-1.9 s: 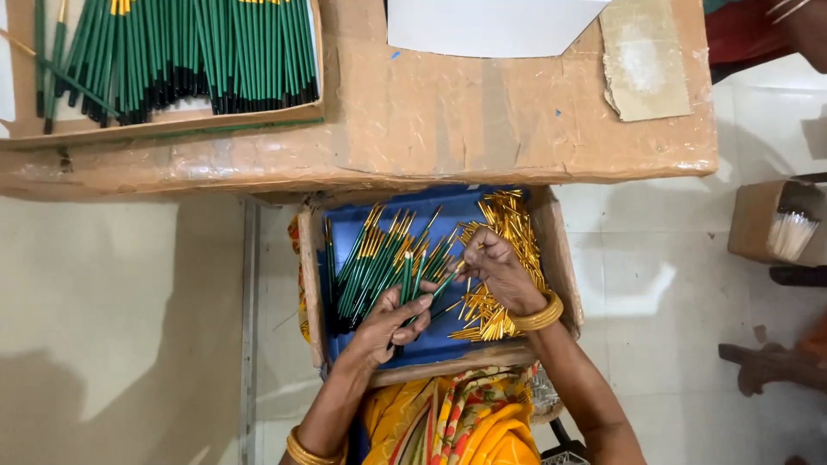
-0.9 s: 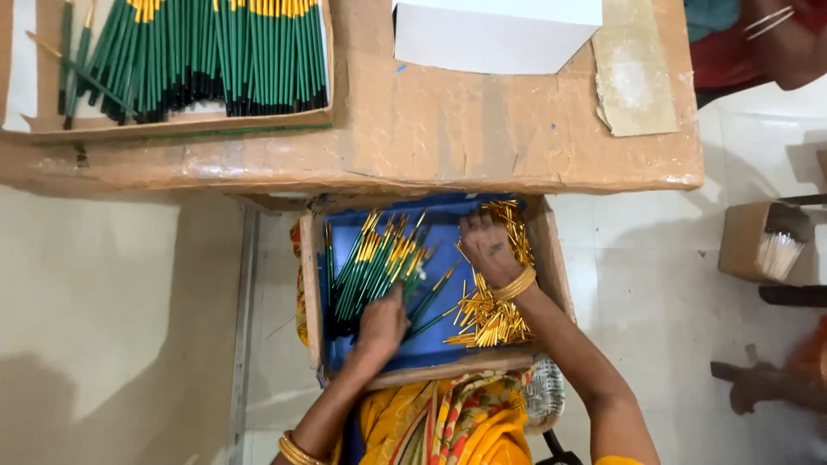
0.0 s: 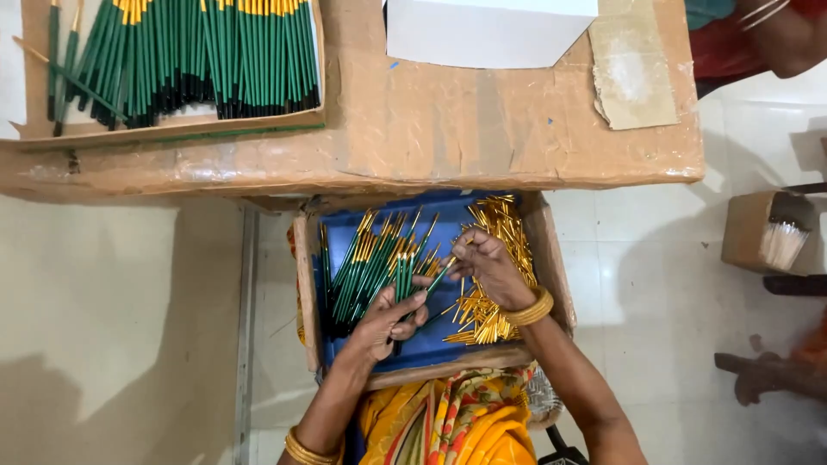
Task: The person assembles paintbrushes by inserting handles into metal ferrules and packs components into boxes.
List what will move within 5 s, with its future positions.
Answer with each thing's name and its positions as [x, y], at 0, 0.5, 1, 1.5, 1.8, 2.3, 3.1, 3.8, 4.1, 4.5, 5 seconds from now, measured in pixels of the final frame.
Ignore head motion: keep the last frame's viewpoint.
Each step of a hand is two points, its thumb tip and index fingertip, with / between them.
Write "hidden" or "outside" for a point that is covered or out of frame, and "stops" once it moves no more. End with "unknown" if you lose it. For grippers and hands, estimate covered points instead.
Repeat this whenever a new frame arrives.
small bunch of green brush handles: [403, 287] [408, 295] [381, 305] [379, 301] [387, 290] [409, 290] [417, 306] [386, 306] [422, 293] [419, 300] [386, 307]
left hand: [419, 294]/[429, 283] [428, 304]/[434, 293] [389, 307]/[397, 299] [393, 306]/[393, 285] [401, 297]/[405, 275] [420, 296]/[429, 278] [423, 309]/[426, 292] [399, 306]/[399, 287] [426, 298]/[435, 284] [429, 300]/[437, 290] [396, 304]/[399, 296]
right hand: [461, 247]/[456, 249] [455, 267]/[455, 275] [468, 216]/[471, 217] [484, 225]/[486, 205] [495, 217]/[500, 211] [468, 244]/[462, 245] [456, 274]/[458, 284] [479, 211]/[486, 202] [474, 240]/[472, 243] [465, 259]/[465, 262] [487, 223]/[479, 207]

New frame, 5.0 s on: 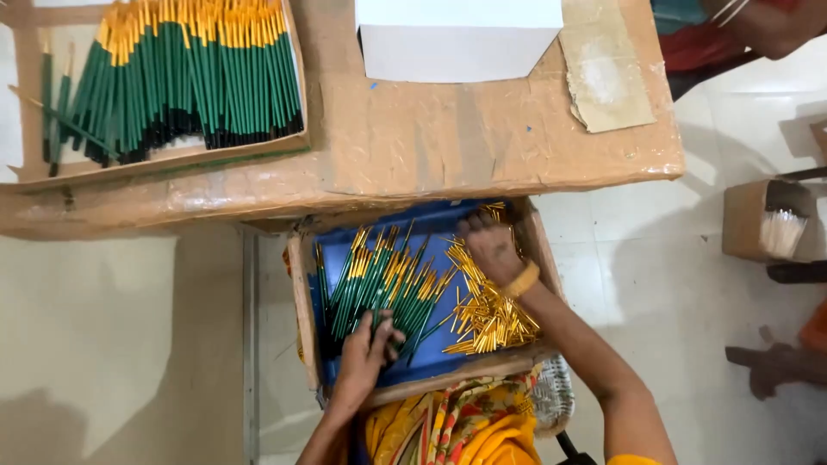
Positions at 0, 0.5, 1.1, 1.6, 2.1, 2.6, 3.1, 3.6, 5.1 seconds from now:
bunch of green paintbrushes with gold ferrules: [379, 289] [379, 289] [379, 289] [379, 289] [379, 289] [379, 289] [379, 289] [379, 289] [405, 285]
small bunch of green brush handles: [379, 325] [408, 309] [411, 309] hidden hidden hidden hidden hidden hidden
left hand: [388, 322]/[391, 314] [403, 306]/[414, 296] [409, 315]/[415, 310] outside/[548, 460] [548, 438]/[546, 430] [495, 295]/[479, 250] [523, 354]/[505, 301] unknown
right hand: [472, 234]/[462, 219] [441, 248]/[440, 249] [433, 273]/[433, 279] [465, 271]/[461, 258] [470, 269]/[465, 260] [417, 182]/[451, 127] [425, 187]/[443, 161] [467, 213]/[476, 159] [384, 313]/[401, 267]

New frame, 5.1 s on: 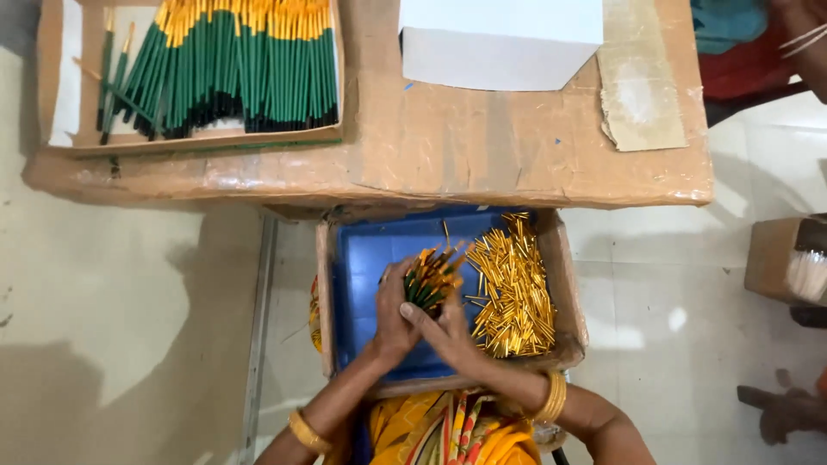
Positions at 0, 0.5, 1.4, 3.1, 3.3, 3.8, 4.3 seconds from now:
bunch of green paintbrushes with gold ferrules: [429, 280] [422, 269] [212, 55] [166, 81] stops
left hand: [435, 298]/[414, 257] [434, 278]/[410, 239] [234, 126]/[168, 77] outside outside outside outside
right hand: [406, 305]/[427, 263] [401, 302]/[426, 244] [429, 361]/[429, 336] outside outside outside outside

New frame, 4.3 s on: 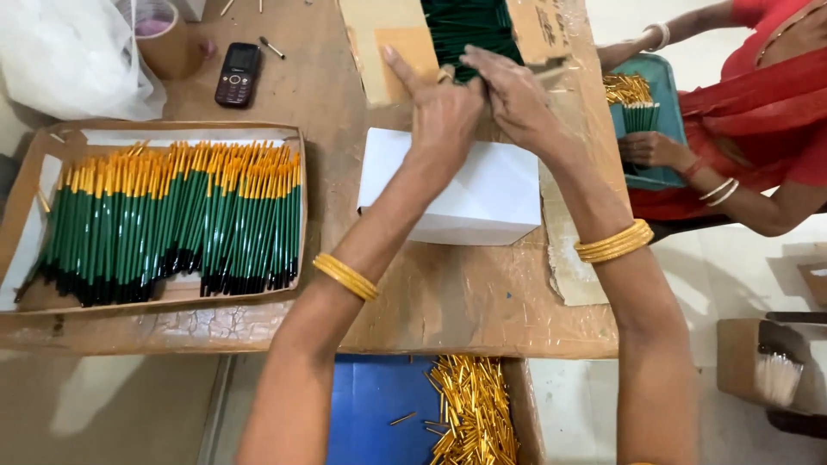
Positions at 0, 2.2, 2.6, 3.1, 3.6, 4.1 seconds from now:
brown cardboard box with flaps: [459, 54] [467, 75] [472, 160] [472, 160] hidden hidden
large bundle of green brush handles: [468, 28] hidden [453, 447] outside outside outside
left hand: [453, 101]/[464, 87] [460, 87]/[473, 53] [493, 361]/[449, 260] [456, 325]/[430, 305] outside outside/[420, 463]

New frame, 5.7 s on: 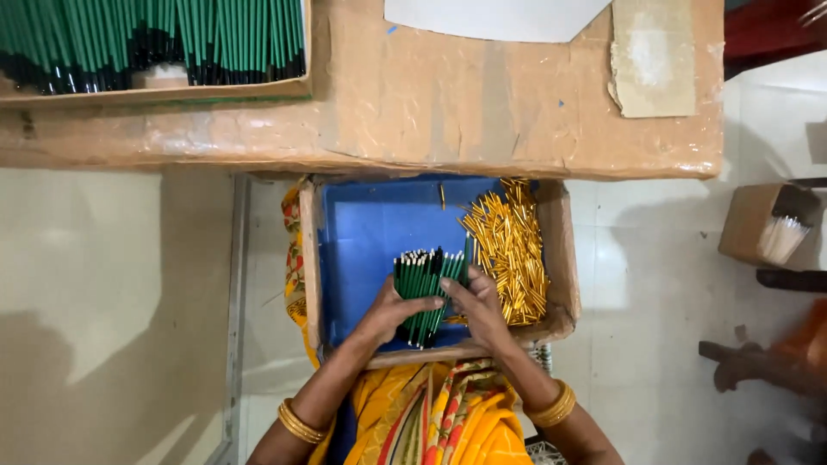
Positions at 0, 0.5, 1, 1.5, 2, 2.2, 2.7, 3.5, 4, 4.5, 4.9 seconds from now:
large bundle of green brush handles: [420, 294] [413, 293] [409, 297] [407, 298] [402, 298] [407, 298] [406, 293] [408, 298] [405, 290] [402, 299] [401, 304]
bunch of green white-tipped brush handles: [456, 274] [480, 277] [453, 336] [451, 335] [456, 330] [465, 277] [444, 329] [463, 276] [439, 338] [471, 277] [458, 285]
left hand: [440, 302]/[438, 283] [434, 294]/[433, 280] [427, 299]/[425, 286] [422, 301]/[423, 289] [424, 300]/[422, 281] [428, 303]/[428, 291] [426, 294]/[424, 287] [426, 299]/[422, 286] [425, 295]/[423, 288] [425, 299]/[425, 289] [422, 304]/[421, 294]
right hand: [444, 281]/[443, 279] [464, 282]/[460, 282] [450, 320]/[426, 310] [443, 324]/[427, 311] [436, 309]/[437, 305] [447, 283]/[450, 292] [436, 322]/[426, 304] [443, 283]/[447, 291] [434, 337]/[425, 311] [446, 285]/[453, 286] [427, 291]/[439, 290]

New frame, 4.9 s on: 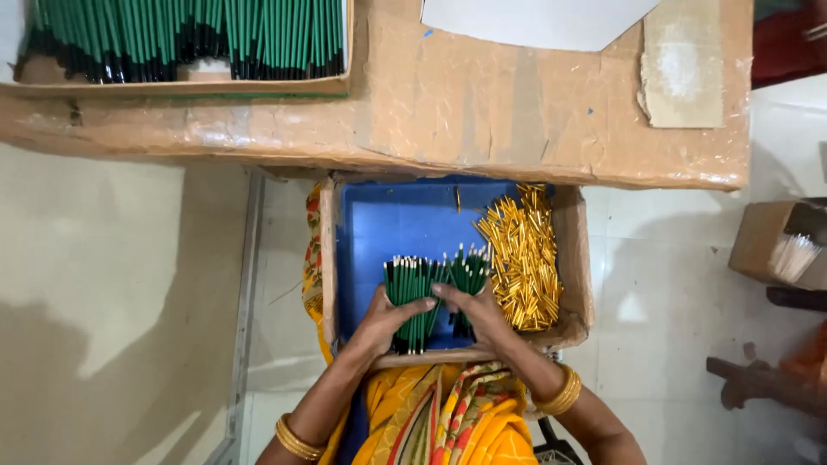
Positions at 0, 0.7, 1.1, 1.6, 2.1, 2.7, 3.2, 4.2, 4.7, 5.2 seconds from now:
large bundle of green brush handles: [411, 301] [412, 289] [419, 298] [414, 299] [411, 286] [415, 291] [425, 288] [418, 289] [407, 289] [421, 294]
bunch of green white-tipped brush handles: [468, 284] [447, 340] [470, 284] [473, 297] [446, 326] [480, 285] [483, 275] [448, 321] [460, 313] [471, 285]
left hand: [432, 302]/[430, 292] [431, 289]/[433, 281] [438, 302]/[438, 283] [428, 299]/[440, 284] [425, 305]/[435, 279] [432, 298]/[437, 273] [443, 299]/[445, 280] [430, 298]/[440, 279] [428, 297]/[437, 270] [444, 304]/[444, 281]
right hand: [437, 289]/[449, 289] [443, 337]/[432, 310] [442, 292]/[448, 293] [452, 312]/[454, 297] [449, 326]/[438, 300] [464, 295]/[456, 285] [466, 293]/[485, 281] [452, 317]/[443, 293] [454, 302]/[455, 284] [444, 287]/[447, 284]

